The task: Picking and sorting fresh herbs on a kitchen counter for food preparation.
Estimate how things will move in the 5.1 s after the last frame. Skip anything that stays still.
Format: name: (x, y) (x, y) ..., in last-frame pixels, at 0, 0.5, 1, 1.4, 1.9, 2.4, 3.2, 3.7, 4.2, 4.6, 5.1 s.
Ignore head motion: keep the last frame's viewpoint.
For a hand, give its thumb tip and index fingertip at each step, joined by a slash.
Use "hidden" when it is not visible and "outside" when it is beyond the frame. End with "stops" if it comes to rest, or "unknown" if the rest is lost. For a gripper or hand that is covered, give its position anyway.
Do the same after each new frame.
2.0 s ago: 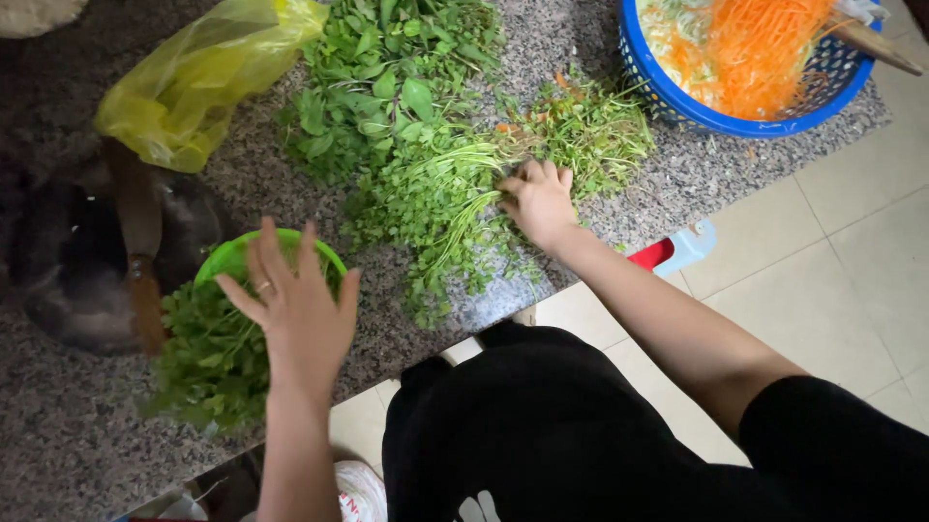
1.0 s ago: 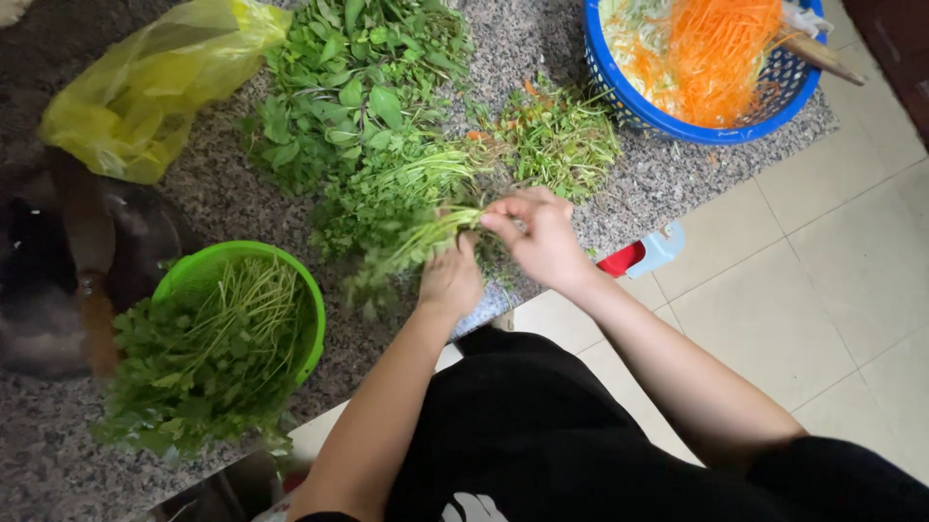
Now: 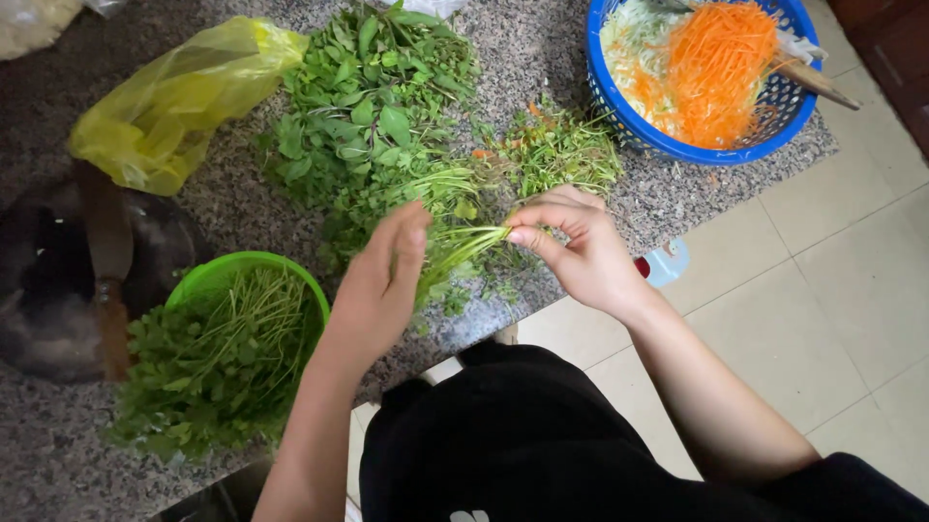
long-stemmed cilantro bunch: (438, 267) (441, 286) (440, 280) (443, 271) (429, 279) (434, 282) (440, 287) (441, 288) (351, 324) (247, 358) (271, 340)
left hand: (414, 230)/(416, 206) (442, 278)/(445, 280) (450, 272)/(451, 307) (450, 271)/(444, 279) (435, 261)/(457, 285) (444, 258)/(462, 283) (473, 267)/(469, 299) (466, 267)/(463, 299) (352, 284)/(370, 286) (229, 316)/(209, 314) (298, 327)/(238, 290)
right hand: (511, 233)/(508, 231) (511, 234)/(508, 230) (512, 249)/(503, 243) (512, 224)/(501, 217) (566, 178)/(589, 135) (487, 239)/(489, 233) (490, 233)/(488, 232) (506, 213)/(501, 224) (550, 183)/(570, 176) (520, 233)/(518, 220) (508, 239)/(508, 233)

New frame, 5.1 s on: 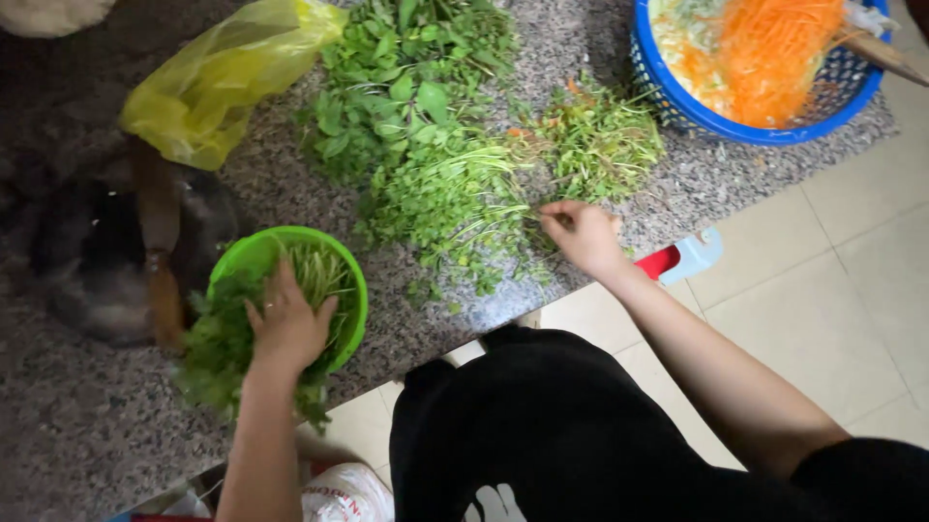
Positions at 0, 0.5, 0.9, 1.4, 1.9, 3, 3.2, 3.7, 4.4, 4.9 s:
long-stemmed cilantro bunch: (476, 238) (481, 232) (521, 210) (625, 178) (628, 205) (505, 200) (497, 194) (498, 203) (483, 217) (478, 233)
left hand: (335, 300)/(279, 262) (448, 275)/(429, 239) (483, 243)/(501, 195) (539, 196)/(564, 154) (599, 204)/(583, 213) (518, 202)/(530, 214) (521, 203)/(527, 212) (513, 206)/(521, 214) (500, 212)/(509, 219) (502, 199)/(517, 210)
right hand: (545, 222)/(545, 216) (533, 220)/(537, 218) (556, 216)/(555, 210) (677, 185)/(666, 188) (663, 195)/(656, 188) (660, 158)/(677, 148) (637, 148)/(639, 136) (585, 190)/(582, 183) (623, 167)/(619, 164) (600, 182)/(600, 171)

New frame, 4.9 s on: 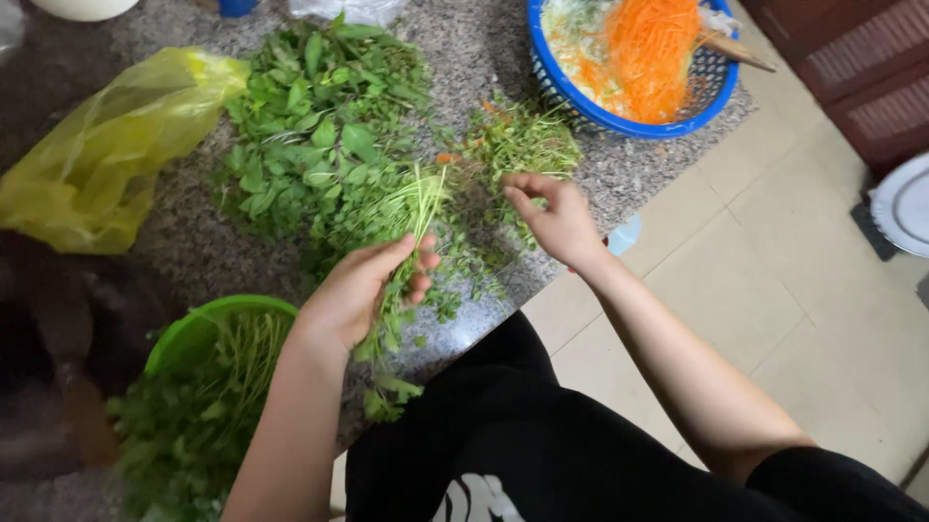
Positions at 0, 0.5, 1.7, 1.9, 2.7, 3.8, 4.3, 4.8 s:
long-stemmed cilantro bunch: (396, 283) (239, 386) hidden hidden hidden hidden hidden hidden
thick cilantro bundle with roots: (374, 218) (374, 218) (391, 219) (382, 219) (393, 215) (378, 228) stops
small cilantro sprig: hidden hidden hidden hidden hidden (435, 280) (447, 254) (445, 259)
left hand: (415, 235)/(433, 240) (228, 338)/(231, 340) (381, 231)/(376, 202) (377, 237)/(369, 210) (374, 231)/(361, 214) (436, 260)/(437, 257) (440, 265)/(448, 256) (436, 269)/(447, 263)
right hand: (506, 195)/(503, 184) (498, 207)/(491, 200) (444, 287)/(431, 259) (481, 232)/(471, 212) (488, 257)/(481, 249) (437, 289)/(441, 286) (466, 245)/(459, 225) (472, 240)/(469, 241)

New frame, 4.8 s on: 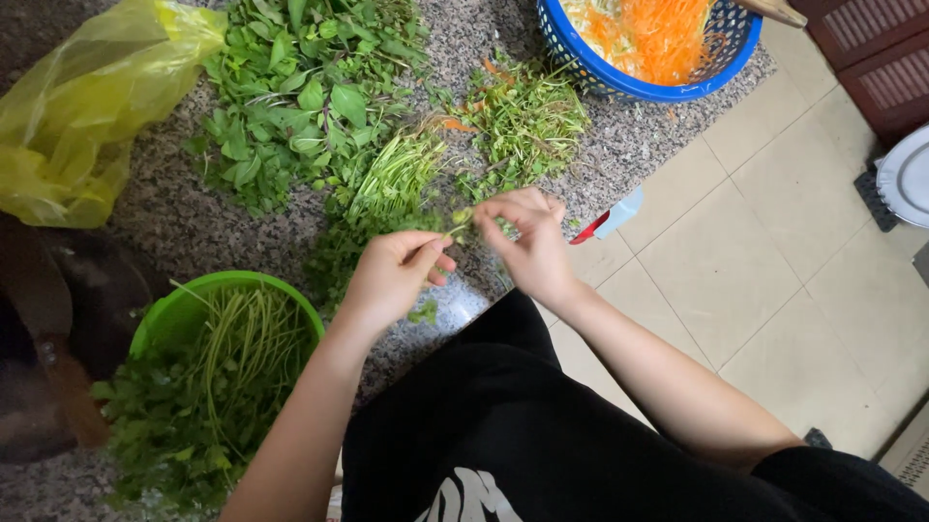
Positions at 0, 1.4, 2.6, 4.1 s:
small cilantro sprig: hidden hidden (470, 233) (432, 291)
left hand: (437, 246)/(448, 240) (423, 230)/(419, 204) (448, 230)/(460, 222) (433, 274)/(429, 257)
right hand: (476, 217)/(473, 219) (554, 168)/(547, 170) (514, 202)/(495, 187) (456, 239)/(455, 224)

